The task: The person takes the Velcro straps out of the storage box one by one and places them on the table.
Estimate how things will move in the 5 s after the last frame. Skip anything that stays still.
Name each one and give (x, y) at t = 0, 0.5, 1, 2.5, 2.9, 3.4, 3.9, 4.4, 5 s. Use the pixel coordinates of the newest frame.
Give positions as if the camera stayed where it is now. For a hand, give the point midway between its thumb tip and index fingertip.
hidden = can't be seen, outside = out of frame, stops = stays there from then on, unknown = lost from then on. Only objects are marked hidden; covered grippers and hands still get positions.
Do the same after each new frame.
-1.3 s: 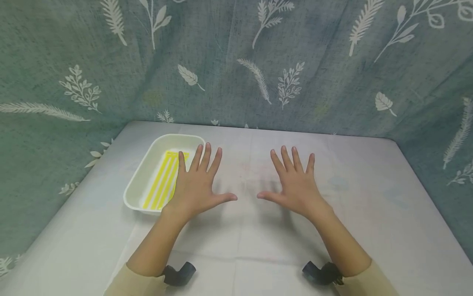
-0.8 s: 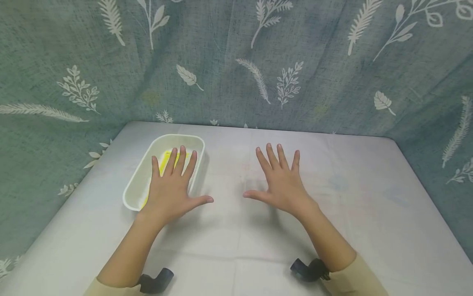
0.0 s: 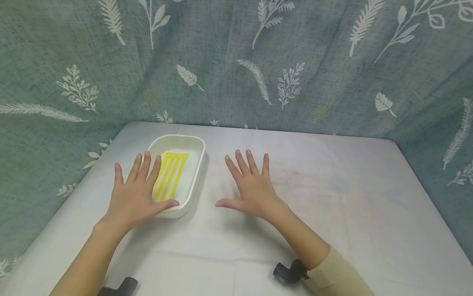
white plastic storage box: (166, 174) (166, 174) (166, 174) (167, 175) (174, 174) (183, 174) (191, 173) (200, 174) (213, 175)

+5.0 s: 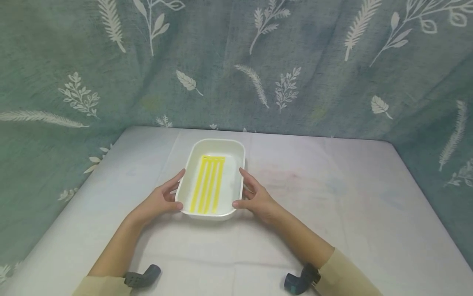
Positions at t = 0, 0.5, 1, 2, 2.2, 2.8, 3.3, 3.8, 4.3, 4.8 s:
white plastic storage box: (212, 178) (219, 180) (228, 181) (246, 183) (251, 185) (264, 188) (274, 190) stops
left hand: (177, 188) (184, 188) (194, 188) (213, 190) (216, 192) (228, 195) (238, 196) stops
right hand: (228, 187) (235, 187) (245, 189) (265, 191) (269, 193) (282, 196) (292, 198) stops

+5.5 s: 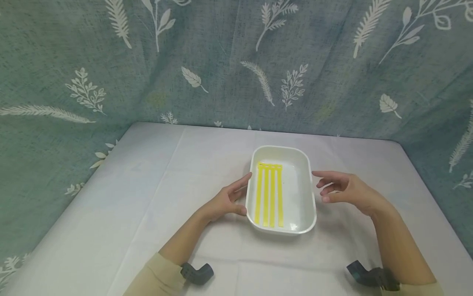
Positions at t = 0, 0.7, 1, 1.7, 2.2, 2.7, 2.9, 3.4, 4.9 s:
yellow Velcro strap: (259, 193) (259, 193) (259, 193) (259, 193) (259, 193) (259, 193) (259, 193) (259, 193) (262, 176)
right hand: (307, 185) (285, 168) (275, 160) (260, 152) (253, 161) (251, 170) (251, 171) (251, 173) (250, 151)

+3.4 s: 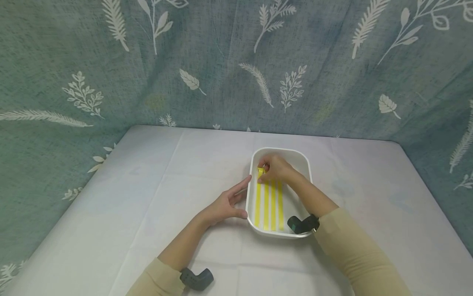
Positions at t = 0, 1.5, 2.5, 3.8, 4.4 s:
yellow Velcro strap: (259, 196) (262, 178) (272, 161) (322, 161) (328, 179)
right hand: (251, 175) (249, 153) (261, 141) (310, 137) (314, 156)

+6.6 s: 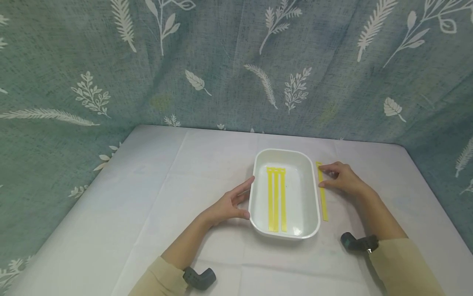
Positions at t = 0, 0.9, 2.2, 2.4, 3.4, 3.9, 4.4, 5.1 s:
yellow Velcro strap: (271, 199) (271, 199) (271, 199) (271, 199) (271, 199) (267, 199) (261, 189) (269, 177)
right hand: (310, 176) (307, 165) (269, 155) (264, 165) (255, 175) (255, 177) (252, 165) (256, 151)

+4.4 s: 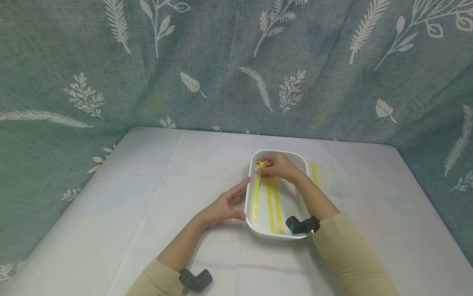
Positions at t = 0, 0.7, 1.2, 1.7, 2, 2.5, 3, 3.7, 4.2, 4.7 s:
yellow Velcro strap: (256, 190) (264, 177) (266, 165) (279, 157) (290, 156) (313, 161) (336, 177) (333, 190) (330, 191) (329, 191)
right hand: (248, 166) (252, 152) (260, 143) (273, 135) (285, 134) (307, 139) (326, 157) (320, 170) (318, 174) (315, 179)

